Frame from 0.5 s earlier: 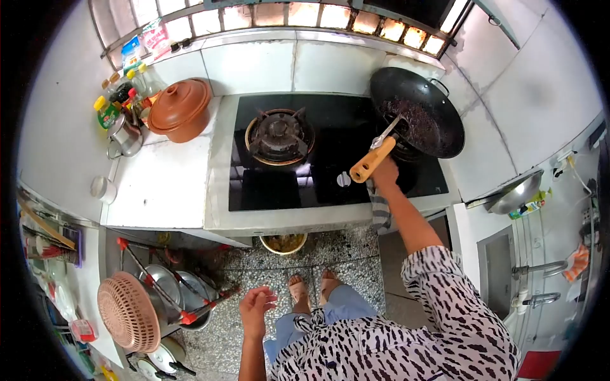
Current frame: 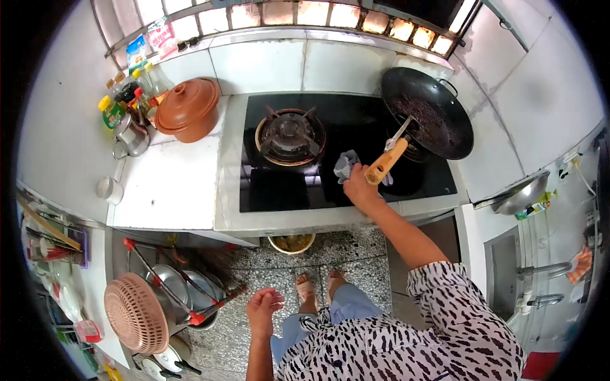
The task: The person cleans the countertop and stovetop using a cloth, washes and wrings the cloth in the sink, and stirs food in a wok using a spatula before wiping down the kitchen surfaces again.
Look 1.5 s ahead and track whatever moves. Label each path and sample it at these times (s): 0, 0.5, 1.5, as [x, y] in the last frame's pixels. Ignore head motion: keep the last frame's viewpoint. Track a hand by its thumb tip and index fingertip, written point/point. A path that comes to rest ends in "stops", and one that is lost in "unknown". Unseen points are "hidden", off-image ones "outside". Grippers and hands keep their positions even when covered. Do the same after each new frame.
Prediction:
grey striped cloth: [347, 167] [333, 147] [143, 220]
left hand: [268, 294]/[272, 291] [273, 308]/[276, 303] [157, 279]/[161, 274]
right hand: [345, 180]/[355, 174] [336, 157]/[341, 149] [143, 217]/[144, 215]

